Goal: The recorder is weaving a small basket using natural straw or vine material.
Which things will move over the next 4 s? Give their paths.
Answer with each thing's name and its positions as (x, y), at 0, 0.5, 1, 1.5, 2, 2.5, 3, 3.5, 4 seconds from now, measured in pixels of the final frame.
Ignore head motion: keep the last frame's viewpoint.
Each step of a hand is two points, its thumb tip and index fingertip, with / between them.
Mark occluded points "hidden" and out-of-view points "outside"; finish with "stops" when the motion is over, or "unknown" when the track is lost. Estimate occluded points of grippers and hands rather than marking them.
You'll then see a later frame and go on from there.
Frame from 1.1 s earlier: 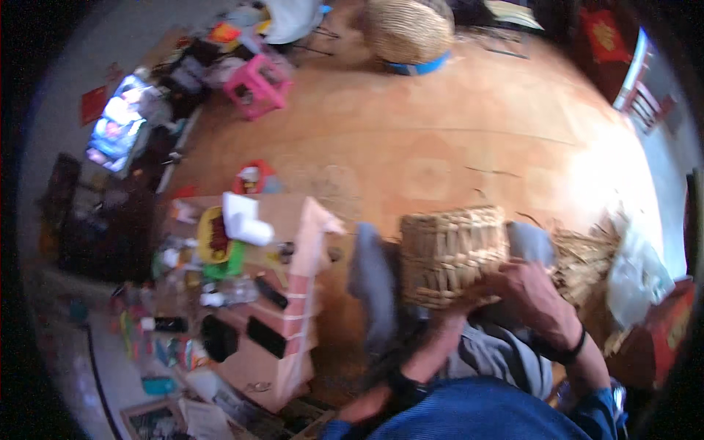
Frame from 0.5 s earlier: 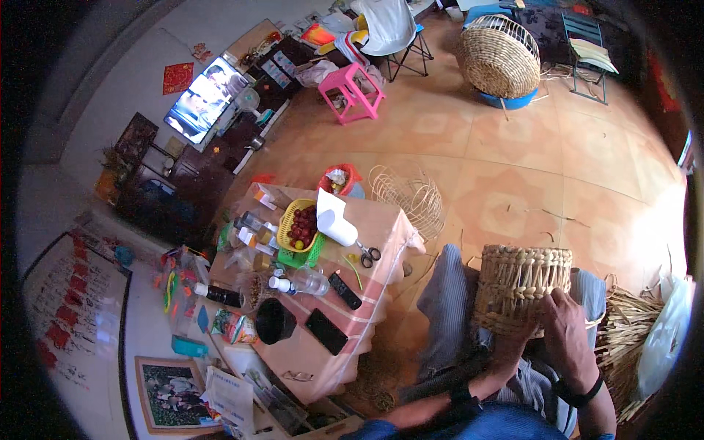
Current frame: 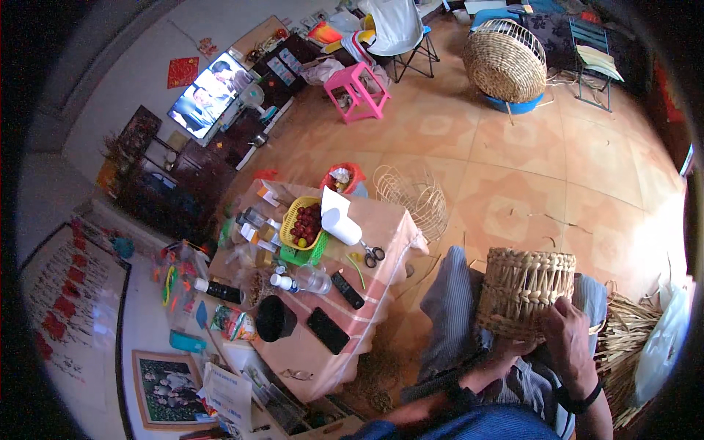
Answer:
left hand: (534, 337)/(534, 314) (527, 332)/(534, 315) (530, 338)/(536, 318) (531, 337)/(537, 320) (527, 335)/(533, 319) (520, 336)/(522, 326) (519, 338)/(526, 331) (519, 339)/(525, 329) (508, 342)/(514, 338)
right hand: (548, 323)/(552, 319) (542, 336)/(546, 322) (551, 327)/(553, 321) (547, 328)/(547, 317) (547, 328)/(549, 324) (551, 328)/(554, 324) (551, 332)/(552, 327) (547, 339)/(555, 336) (539, 329)/(543, 325)

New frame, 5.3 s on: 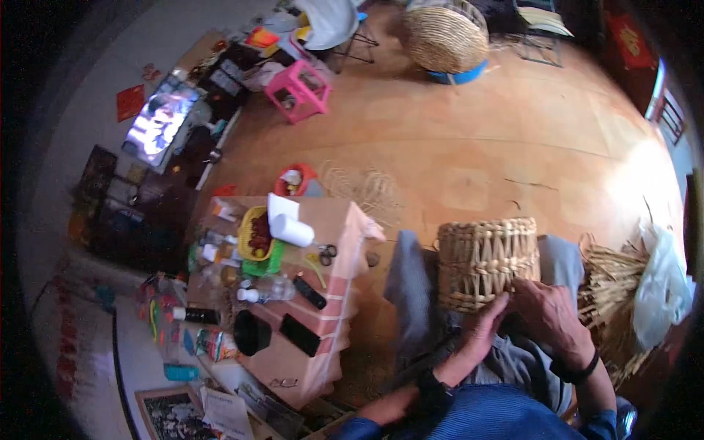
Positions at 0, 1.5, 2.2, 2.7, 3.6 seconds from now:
left hand: (503, 297)/(501, 285) (501, 316)/(505, 308) (486, 311)/(492, 309) (504, 317)/(503, 313) (477, 307)/(469, 280)
right hand: (516, 307)/(525, 298) (515, 314)/(521, 308) (499, 314)/(504, 308) (500, 309)/(508, 302) (607, 345)/(616, 333)

